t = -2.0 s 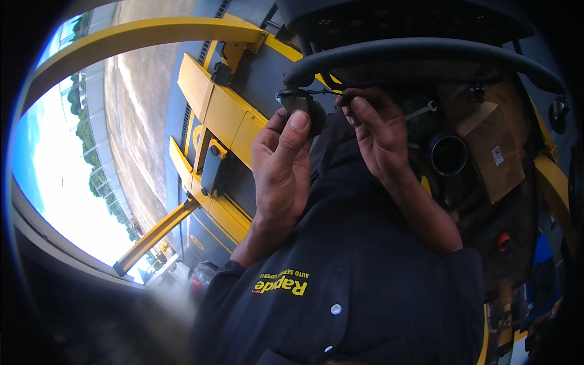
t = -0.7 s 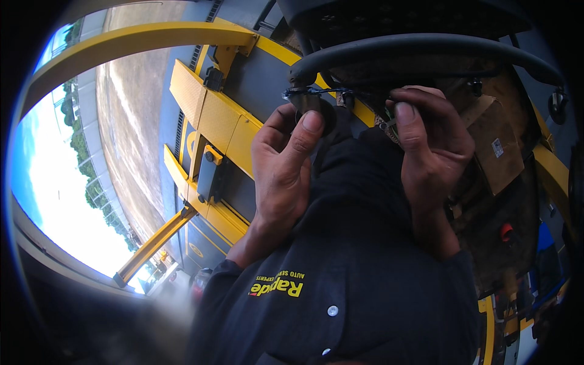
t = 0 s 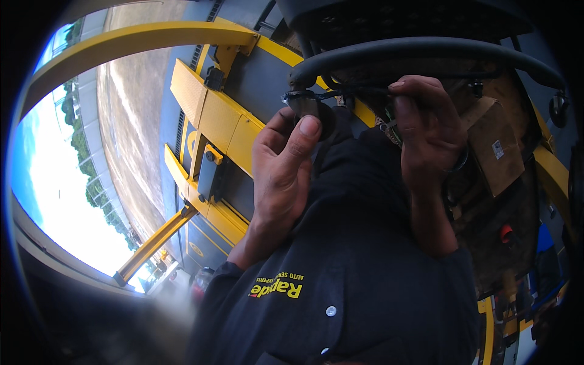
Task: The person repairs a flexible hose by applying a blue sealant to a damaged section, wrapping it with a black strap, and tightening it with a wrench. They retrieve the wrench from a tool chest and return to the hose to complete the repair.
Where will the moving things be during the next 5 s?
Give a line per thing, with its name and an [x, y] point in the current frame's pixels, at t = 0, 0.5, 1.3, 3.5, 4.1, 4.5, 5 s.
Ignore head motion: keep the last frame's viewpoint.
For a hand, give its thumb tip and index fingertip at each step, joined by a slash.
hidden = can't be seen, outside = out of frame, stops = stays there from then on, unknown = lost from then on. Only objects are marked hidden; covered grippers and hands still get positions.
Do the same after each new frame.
small swivel caster wheel: [310, 109] [310, 111] [307, 111] [336, 110] [354, 115] [342, 104] [336, 99]
thin black applicator strip: [363, 89] [356, 87] [353, 79] [381, 103] [393, 101] [393, 80] [394, 72]
left hand: [305, 126]/[315, 105] [309, 128]/[313, 104] [311, 126]/[313, 108] [319, 122]/[357, 102] [335, 135]/[372, 101] [295, 93]/[364, 105] [314, 98]/[373, 113]
right hand: [397, 99]/[399, 81] [393, 95]/[390, 80] [381, 68]/[377, 55] [409, 134]/[432, 116] [414, 126]/[431, 110] [427, 119]/[443, 101] [430, 117]/[449, 96]

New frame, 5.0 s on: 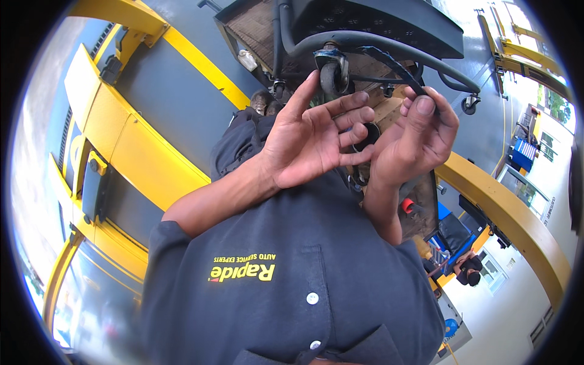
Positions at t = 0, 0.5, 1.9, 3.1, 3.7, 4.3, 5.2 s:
thin black applicator strip: [397, 68] [396, 57] [373, 69] [367, 74] [356, 73] [364, 70] [361, 73]
left hand: [305, 70]/[365, 92] [309, 58]/[354, 70] [310, 72]/[350, 79] [316, 80]/[349, 82] [322, 90]/[347, 83] [309, 73]/[347, 84] [312, 73]/[351, 84]
right hand: [421, 99]/[430, 90] [425, 84]/[434, 75] [395, 86]/[401, 80] [379, 92]/[388, 86] [370, 91]/[377, 83] [380, 91]/[386, 84] [377, 92]/[386, 86]

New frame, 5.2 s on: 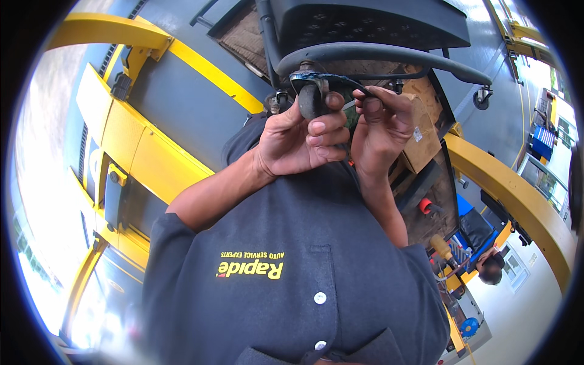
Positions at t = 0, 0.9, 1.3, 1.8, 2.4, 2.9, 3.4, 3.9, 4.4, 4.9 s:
thin black applicator strip: [349, 82] [367, 84] [359, 80] [350, 79] [336, 79] [391, 98] [369, 85] [337, 82] [342, 85] [368, 80]
left hand: [292, 92]/[334, 99] [295, 95]/[334, 103] [292, 92]/[336, 102] [294, 95]/[330, 104] [291, 94]/[332, 105] [287, 92]/[321, 105] [312, 101]/[299, 108] [314, 103]/[305, 108] [311, 101]/[304, 109] [302, 102]/[306, 105]
right hand: [368, 102]/[378, 94] [386, 100]/[398, 93] [379, 97]/[389, 90] [364, 98]/[367, 87] [349, 94]/[348, 82] [400, 115]/[405, 105] [401, 109]/[417, 104] [363, 93]/[361, 82] [375, 98]/[367, 88] [382, 97]/[391, 85]

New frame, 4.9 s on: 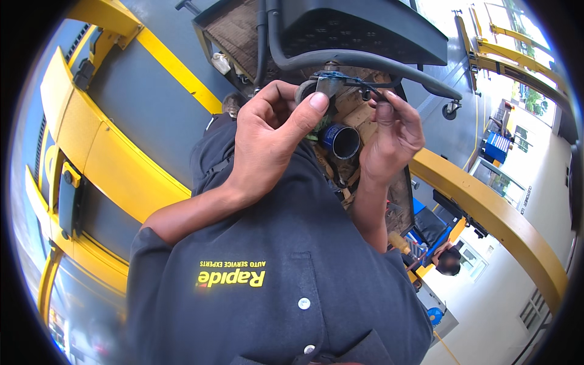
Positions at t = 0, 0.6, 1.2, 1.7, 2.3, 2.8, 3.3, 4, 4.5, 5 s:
small swivel caster wheel: [316, 90] [317, 90] [317, 90] [320, 90] [315, 94] [305, 94] [302, 96] [292, 97] [267, 103] [291, 99]
thin black applicator strip: [368, 88] [371, 79] [366, 90] [362, 84] [338, 80] [324, 78] [331, 81] [342, 85] [359, 89] [341, 82]
left hand: [321, 100]/[314, 103] [319, 98]/[312, 106] [319, 99]/[310, 105] [314, 96]/[309, 107] [300, 91]/[313, 99] [283, 86]/[314, 97] [287, 89]/[318, 109] [281, 97]/[300, 116] [254, 106]/[281, 117] [283, 105]/[298, 116]
right hand: [378, 103]/[388, 95] [387, 100]/[396, 90] [383, 107]/[395, 101] [376, 101]/[381, 92] [343, 94]/[344, 80] [332, 91]/[332, 77] [347, 99]/[355, 89] [345, 108]/[363, 94] [356, 117]/[381, 103] [343, 111]/[362, 93]

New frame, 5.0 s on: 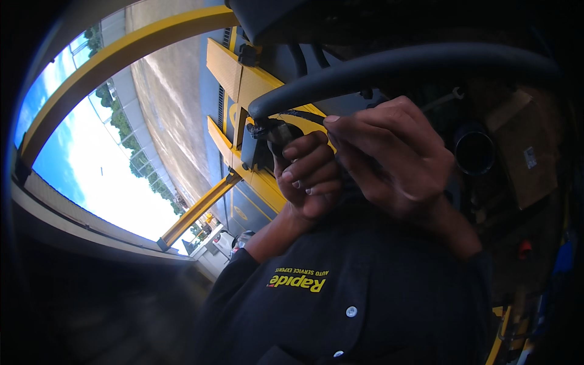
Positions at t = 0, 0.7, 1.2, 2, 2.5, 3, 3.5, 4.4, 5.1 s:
small swivel caster wheel: [281, 137] [281, 140] [292, 134] [282, 141] [277, 133] [281, 134] [295, 128] [301, 120] [273, 115]
thin black applicator strip: [307, 116] [289, 157] [326, 150] [363, 166] [369, 183] [420, 176] [444, 203] [493, 169] [477, 176]
left hand: [273, 145]/[282, 155] [270, 139]/[297, 150] [274, 135]/[306, 140] [305, 145]/[257, 149] [273, 143]/[274, 126] [288, 150]/[275, 127] [276, 132]/[300, 125] [276, 137]/[304, 106] [260, 132]/[277, 114]
right hand: [349, 139]/[340, 122] [312, 177]/[298, 178] [352, 172]/[351, 168] [383, 204]/[382, 220] [384, 247]/[397, 258] [428, 259]/[451, 263] [438, 284]/[460, 288] [499, 196]/[505, 194] [484, 194]/[487, 188]

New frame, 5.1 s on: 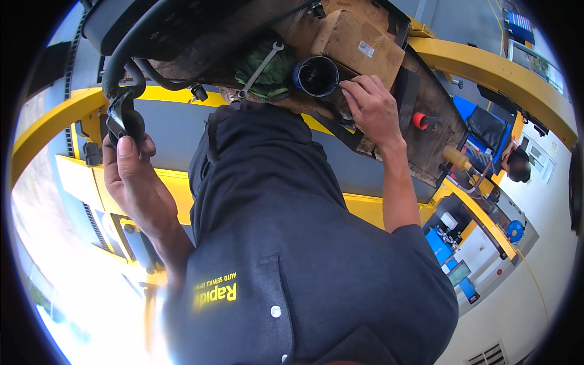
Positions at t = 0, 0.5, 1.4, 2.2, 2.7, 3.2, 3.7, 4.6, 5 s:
small swivel caster wheel: [125, 123] [114, 126] [114, 130] [148, 107] [176, 96] [151, 110] [159, 112] [155, 112] [165, 111]
left hand: [117, 144]/[128, 126] [116, 159]/[127, 138] [111, 175]/[128, 140] [85, 189]/[88, 165] [66, 151]/[69, 130] [144, 113]/[125, 74] [156, 100]/[147, 70] [156, 96]/[151, 70] unknown
right hand: [348, 93]/[347, 86] [336, 93]/[325, 88] [341, 67]/[338, 61] [151, 120]/[149, 103] [189, 101]/[171, 110] [154, 137]/[174, 125] [165, 140]/[166, 120] [151, 162]/[149, 132] [172, 152]/[170, 111]

